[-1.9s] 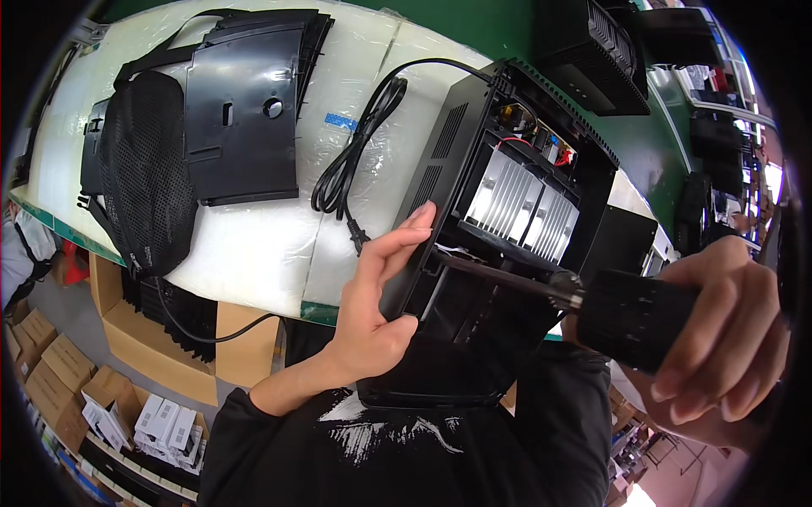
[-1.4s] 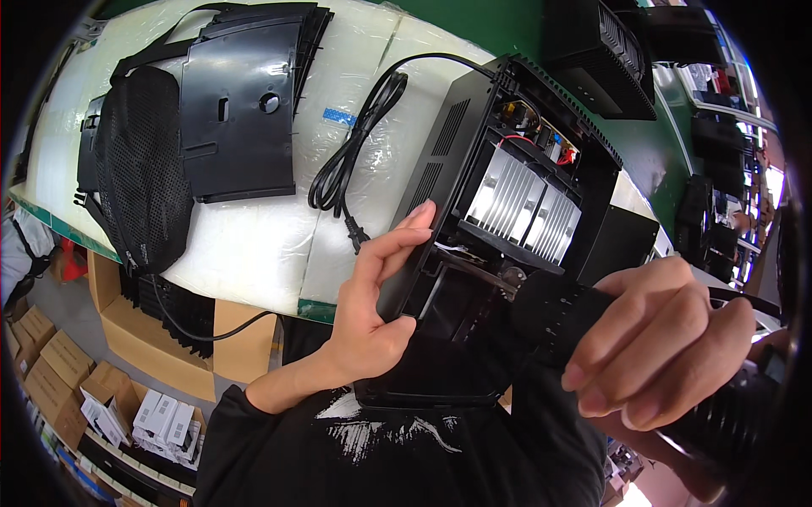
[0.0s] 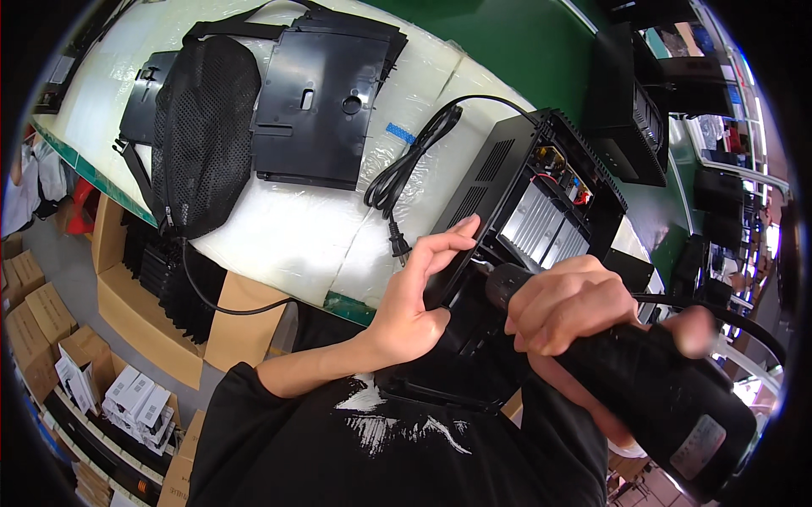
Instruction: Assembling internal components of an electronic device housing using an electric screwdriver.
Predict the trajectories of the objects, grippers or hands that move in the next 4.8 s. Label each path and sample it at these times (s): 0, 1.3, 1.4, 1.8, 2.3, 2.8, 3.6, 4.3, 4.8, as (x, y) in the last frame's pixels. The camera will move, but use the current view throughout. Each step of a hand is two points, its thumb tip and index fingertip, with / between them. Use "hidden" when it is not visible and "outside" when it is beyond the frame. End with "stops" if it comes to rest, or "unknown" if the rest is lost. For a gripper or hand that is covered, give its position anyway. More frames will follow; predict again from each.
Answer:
black device housing with heat sinks: (514, 247) (553, 246) (552, 245) (550, 245) (552, 252) (543, 249) (545, 250) stops
black electric screwdriver: (609, 361) (629, 435) (630, 433) (689, 350) (655, 434) (642, 431) (614, 426) (610, 424) (624, 479)
left hand: (437, 305)/(471, 244) (479, 255)/(516, 216) (478, 253)/(517, 214) (477, 252)/(511, 209) (482, 245)/(521, 209) (474, 245)/(516, 205) (479, 245)/(523, 200) (485, 247)/(527, 209) (477, 248)/(519, 208)
right hand: (695, 342)/(560, 345) (621, 471)/(640, 426) (622, 467)/(641, 422) (708, 354)/(702, 345) (674, 459)/(679, 427) unknown

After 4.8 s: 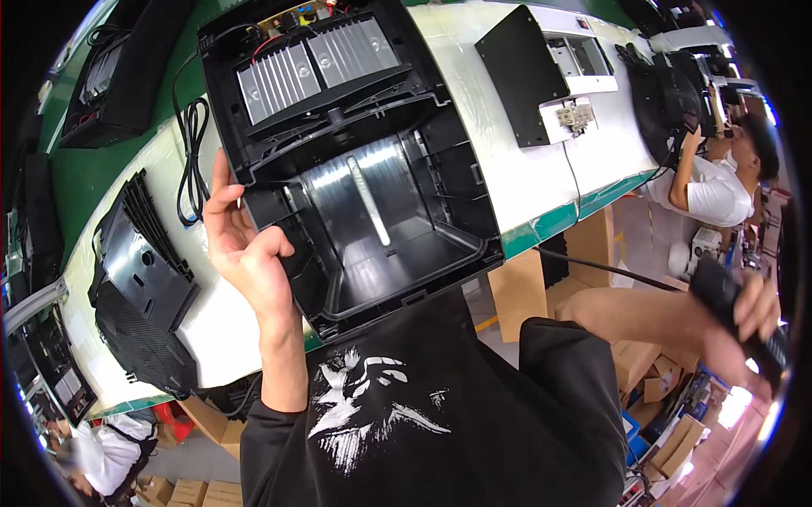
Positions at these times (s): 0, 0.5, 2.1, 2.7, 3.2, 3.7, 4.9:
black device housing with heat sinks: (349, 146) (361, 143) (340, 162) (349, 158) (347, 162) (334, 157) (357, 143)
black electric screwdriver: (738, 311) (712, 191) (629, 462) (435, 472) (372, 461) (248, 459) (602, 139)
left hand: (274, 238)/(241, 187) (279, 242)/(249, 184) (320, 215)/(308, 183) (321, 216)/(308, 179) (322, 217)/(310, 182) (326, 219)/(305, 187) (309, 242)/(282, 200)
right hand: (754, 398)/(758, 331) (752, 258)/(718, 173) outside/(664, 481) outside/(514, 457) outside/(440, 440) (426, 493)/(380, 447) (602, 132)/(613, 138)

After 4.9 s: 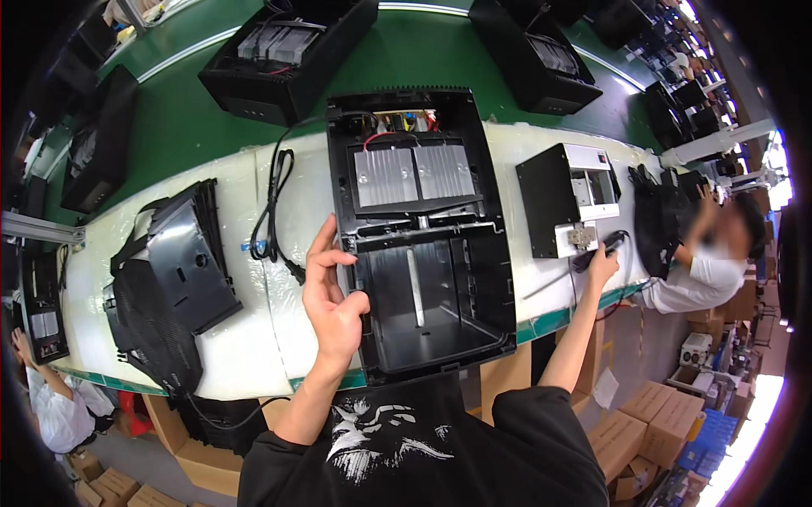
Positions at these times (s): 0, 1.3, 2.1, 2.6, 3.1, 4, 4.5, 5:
black device housing with heat sinks: (421, 234) (527, 11) (502, 2) (503, 34) stops
black device housing with heat sinks: (285, 53) (285, 53) (314, 33) (327, 32) (349, 163) (357, 248) (338, 227) (336, 226)
bundled black power cord: hidden outside outside outside outside (279, 204) (492, 253) (513, 243)
left hand: (359, 299)/(351, 260) (477, 91)/(513, 90) (287, 89)/(281, 65) (305, 82)/(292, 62) (396, 292)/(378, 278) (425, 387)/(430, 391) (378, 353)/(374, 338) (361, 311)/(355, 289)
right hand: (601, 244)/(610, 249) outside outside (414, 242)/(423, 223) (446, 239)/(444, 226) (323, 208)/(305, 198) (481, 223)/(507, 198) (521, 247)/(631, 247)

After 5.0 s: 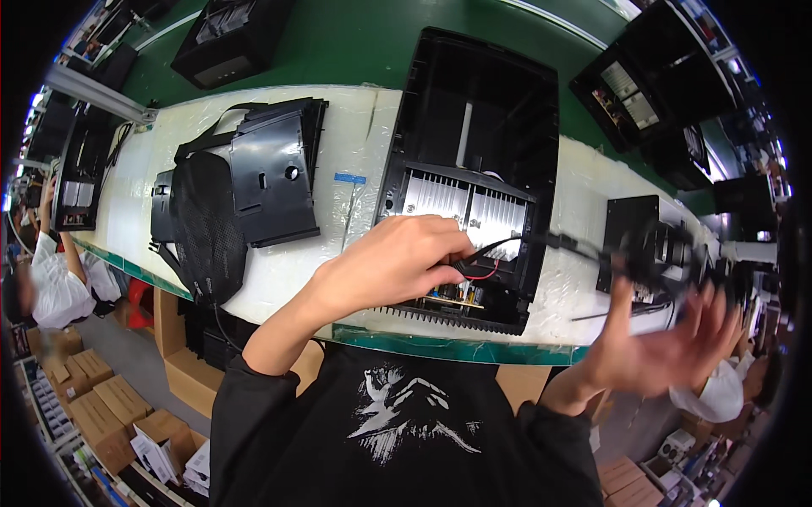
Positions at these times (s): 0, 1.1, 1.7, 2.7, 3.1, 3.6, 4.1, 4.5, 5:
black device housing with heat sinks: (469, 188) (461, 193) (487, 192) stops
bundled black power cord: (660, 260) (531, 117) (464, 134) (713, 244) (715, 340) (712, 303) (704, 258) (692, 275) (599, 273)
left hand: (460, 278)/(463, 254) (431, 205)/(452, 192) (469, 254)/(497, 228) (492, 248)/(531, 233) (527, 292)/(576, 284) (534, 288)/(560, 272) (563, 281)/(565, 269) (560, 290)/(573, 281) (547, 292)/(549, 281)
right hand: (631, 271)/(713, 302) (503, 207)/(485, 237) (496, 216)/(502, 262) (708, 298)/(688, 257) (715, 373)/(700, 341) (648, 274)/(605, 278) (692, 297)/(643, 311) (681, 309)/(640, 321) (592, 301)/(579, 315)

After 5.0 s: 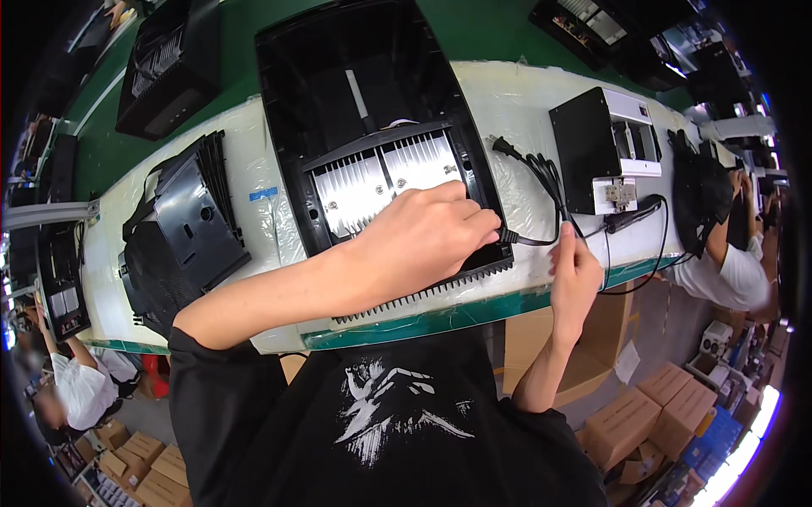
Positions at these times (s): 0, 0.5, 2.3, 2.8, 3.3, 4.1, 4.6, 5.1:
black device housing with heat sinks: (378, 158) (378, 158) (378, 158) (378, 158) (372, 188) (373, 185) (372, 180) (377, 179)
bundled black power cord: (552, 196) (553, 173) (527, 225) stops
black plastic panel with holes: (199, 224) (199, 224) (181, 210) (349, 57) (345, 74) (340, 131) (339, 147) (354, 157)
left hand: (486, 241)/(483, 227) (472, 250)/(475, 240) (223, 215)/(154, 201) (273, 214)/(191, 156) (294, 187)/(276, 148) (298, 191)/(280, 152) (290, 198)/(267, 149) (297, 199)/(276, 152)
right hand: (559, 228)/(553, 247) (511, 240)/(537, 248) (527, 227)/(516, 213) (477, 135)/(481, 79) (466, 81)/(438, 43) (435, 121)/(391, 99) (408, 143)/(391, 128) (437, 151)/(418, 124)

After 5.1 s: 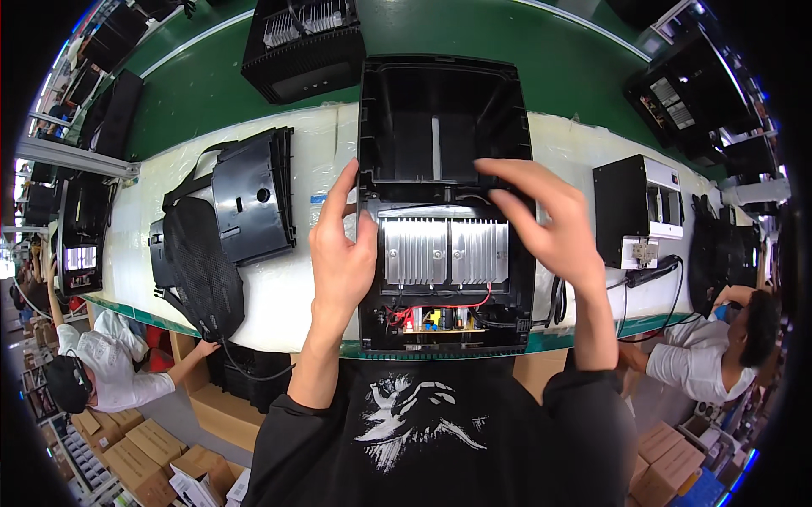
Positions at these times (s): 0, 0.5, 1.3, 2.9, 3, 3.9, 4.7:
black electric screwdriver: (651, 273) (647, 279) (728, 377) (718, 468) (686, 486) (612, 429) (640, 407)
black device housing with heat sinks: (444, 209) (447, 213) (448, 213) (440, 221) (467, 226) (452, 228) (457, 223)
black plastic panel with holes: (429, 185) (455, 181) stops
left hand: (364, 212)/(353, 163) (360, 215)/(351, 164) (371, 277)/(349, 196) (375, 271)/(359, 192) (386, 269)/(373, 189) (379, 274)/(364, 195) (381, 274)/(368, 193)
right hand: (505, 195)/(493, 168) (656, 262)/(658, 280) (744, 421)/(754, 371) unknown

